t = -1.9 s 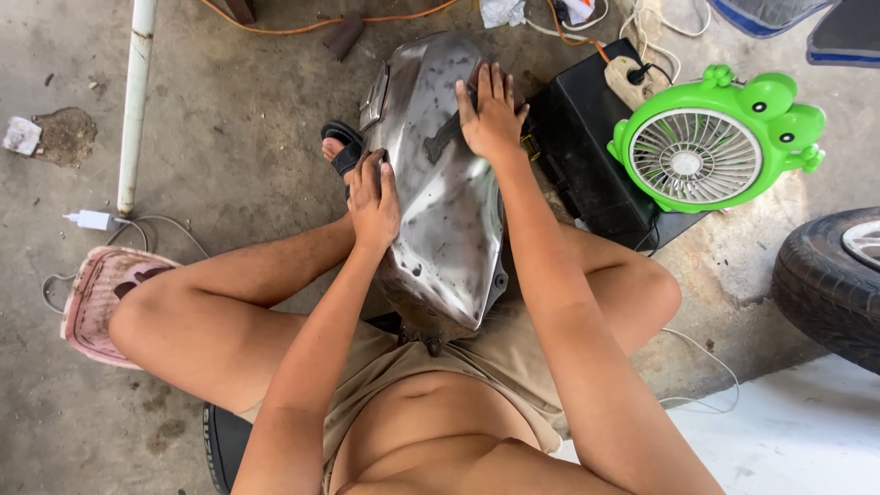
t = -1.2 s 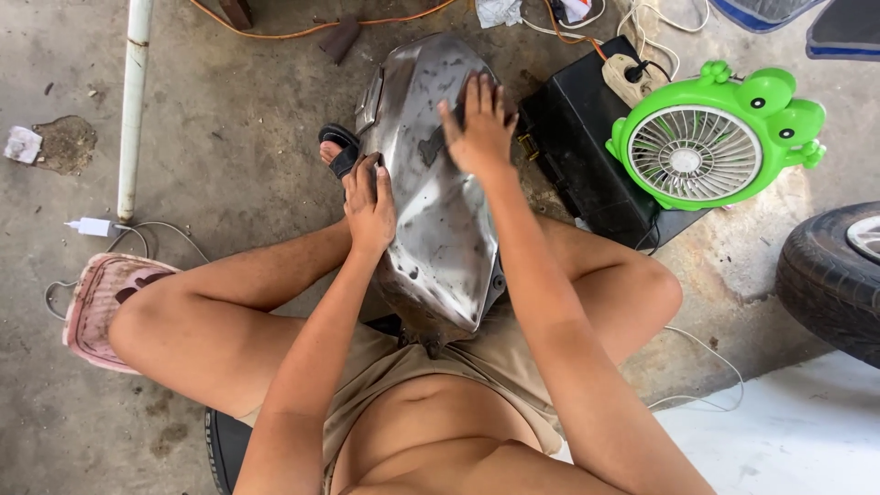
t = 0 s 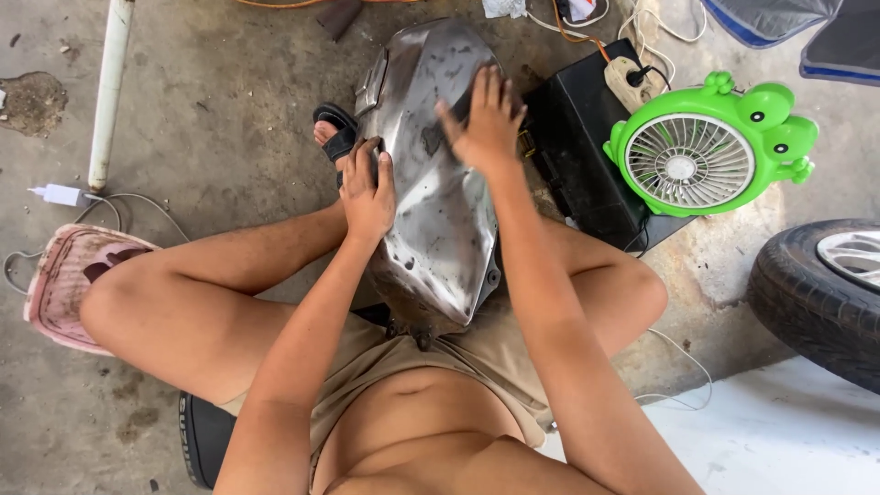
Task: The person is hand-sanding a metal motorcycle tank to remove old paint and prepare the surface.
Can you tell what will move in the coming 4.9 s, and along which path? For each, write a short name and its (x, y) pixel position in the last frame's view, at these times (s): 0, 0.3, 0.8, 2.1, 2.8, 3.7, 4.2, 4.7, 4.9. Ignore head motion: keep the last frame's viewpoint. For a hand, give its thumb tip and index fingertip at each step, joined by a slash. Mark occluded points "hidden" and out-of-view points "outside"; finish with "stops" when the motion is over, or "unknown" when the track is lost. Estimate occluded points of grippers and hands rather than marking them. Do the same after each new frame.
brown sandpaper piece: (490, 103) (447, 163) (480, 111) hidden hidden hidden hidden (487, 148) (440, 131)
left hand: (385, 152)/(381, 139) (382, 155)/(379, 140) (384, 159)/(377, 142) (364, 146)/(351, 136) (385, 53)/(371, 57) (372, 65)/(351, 69) (347, 82)/(329, 87) (389, 89)/(375, 61) (390, 106)/(387, 76)
right hand: (434, 103)/(480, 70) (394, 213)/(423, 151) (423, 120)/(467, 76) (475, 228)/(492, 187) (492, 205)/(494, 201) (506, 172)/(498, 180) (501, 170)/(493, 176) (503, 123)/(498, 119) (419, 123)/(450, 120)

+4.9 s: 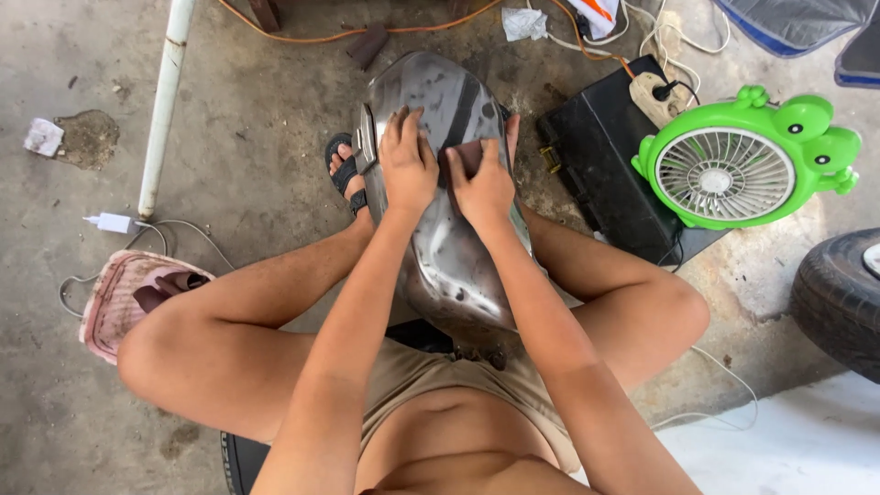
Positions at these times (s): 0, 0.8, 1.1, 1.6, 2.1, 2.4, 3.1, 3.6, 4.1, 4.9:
brown sandpaper piece: (472, 161) (481, 84) (450, 170) (474, 77) (469, 75) (485, 81) (474, 102) (504, 80) (478, 108) (454, 114)
left hand: (422, 139)/(420, 112) (410, 145)/(414, 117) (399, 143)/(408, 111) (401, 141)/(408, 108) (399, 139)/(401, 117) (416, 142)/(417, 118) (408, 135)/(415, 114) (410, 144)/(415, 124) (403, 137)/(408, 121) (390, 132)/(402, 121)
right hand: (451, 154)/(480, 150) (460, 75)/(492, 75) (425, 162)/(455, 157) (451, 69)/(486, 62) (448, 68)/(477, 65) (467, 77)/(490, 74) (455, 94)/(477, 93) (490, 73)/(506, 74) (457, 99)/(477, 103) (434, 109)/(455, 110)

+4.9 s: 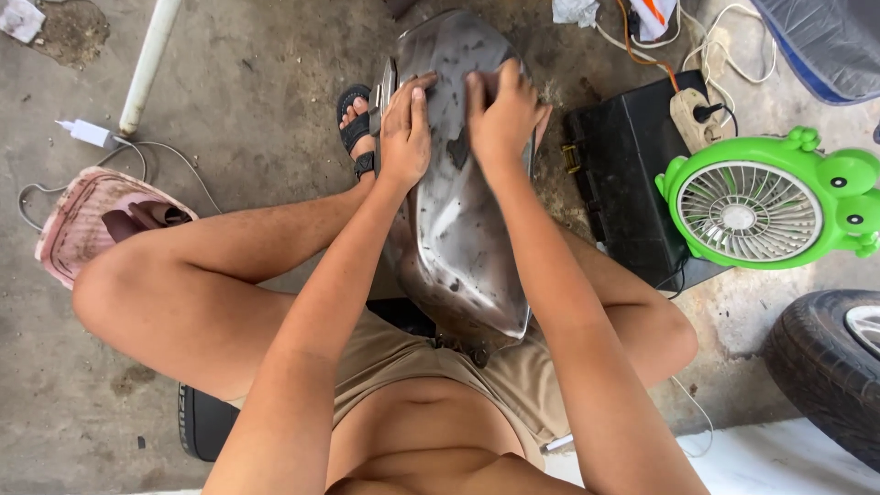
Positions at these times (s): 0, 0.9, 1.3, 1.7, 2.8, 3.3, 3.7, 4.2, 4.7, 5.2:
brown sandpaper piece: (491, 88) (506, 66) (482, 102) (487, 102) (461, 137) (465, 142) (468, 147) (476, 144) (479, 134) (478, 114)
right hand: (471, 77)/(493, 83) (484, 55)/(506, 60) (464, 89)/(485, 95) (464, 88)/(488, 96) (445, 129)/(464, 133) (449, 131)/(469, 130) (452, 139)/(473, 143) (460, 133)/(482, 135) (463, 123)/(485, 126) (461, 106)/(488, 105)

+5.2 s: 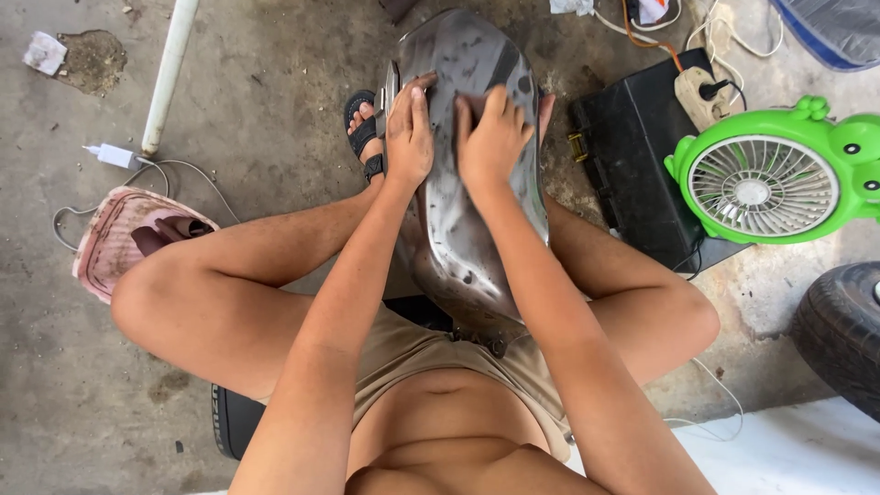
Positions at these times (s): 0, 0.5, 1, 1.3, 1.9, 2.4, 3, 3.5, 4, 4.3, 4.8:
brown sandpaper piece: (477, 109) (460, 197) (481, 178) (472, 177) (439, 173) (439, 147) (425, 152) (432, 154) (435, 137) stops
left hand: (417, 92)/(436, 83) (422, 100)/(439, 85) (436, 106)/(442, 92) (477, 184)/(458, 144) (453, 170)/(424, 151) (458, 149)/(431, 138) (447, 159)/(418, 149) (450, 155)/(423, 146) (452, 138)/(425, 135) (445, 142)/(418, 135) (443, 145)/(416, 131)
right hand: (461, 102)/(487, 99) (443, 177)/(469, 183) (516, 160)/(505, 178) (519, 146)/(566, 103) (660, 165)/(643, 134) (523, 187)/(538, 173) (512, 184)/(530, 168) (511, 182)/(528, 174) (509, 180)/(526, 175) (516, 175)/(529, 175) (514, 186)/(529, 179)

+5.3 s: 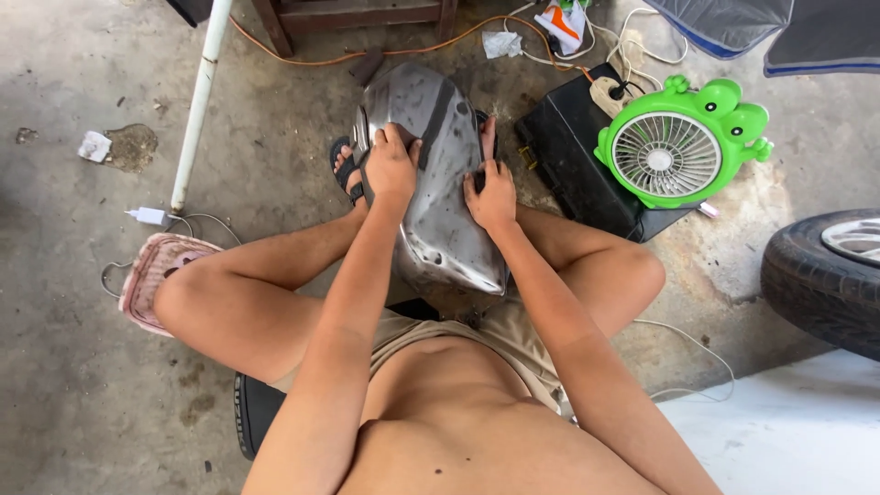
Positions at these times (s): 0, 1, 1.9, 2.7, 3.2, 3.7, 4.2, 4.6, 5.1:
brown sandpaper piece: (401, 139) (392, 141) (404, 107) (393, 147) (385, 149) (385, 152) (394, 154) (402, 117) (408, 113)
left hand: (419, 140)/(395, 139) (415, 144)/(388, 143) (421, 111)/(397, 103) (411, 152)/(385, 142) (403, 151)/(378, 147) (405, 154)/(380, 151) (412, 156)/(386, 151) (419, 119)/(394, 115) (424, 115)/(399, 112)

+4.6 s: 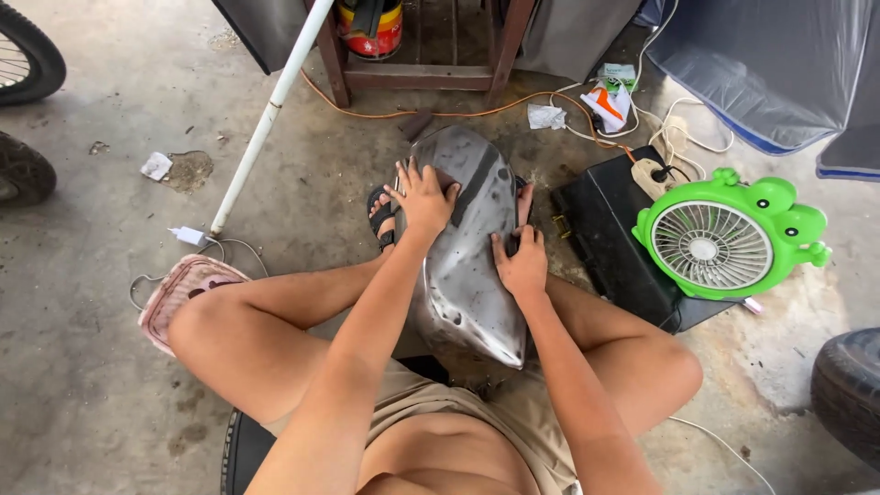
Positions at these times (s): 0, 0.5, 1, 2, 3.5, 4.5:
brown sandpaper piece: (440, 183) (447, 180) (437, 197) (427, 205) (426, 228) (425, 217)
left hand: (456, 187)/(433, 180) (462, 184)/(438, 178) (455, 200)/(428, 194) (443, 211)/(421, 201) (480, 260)/(447, 218) (479, 256)/(448, 210)

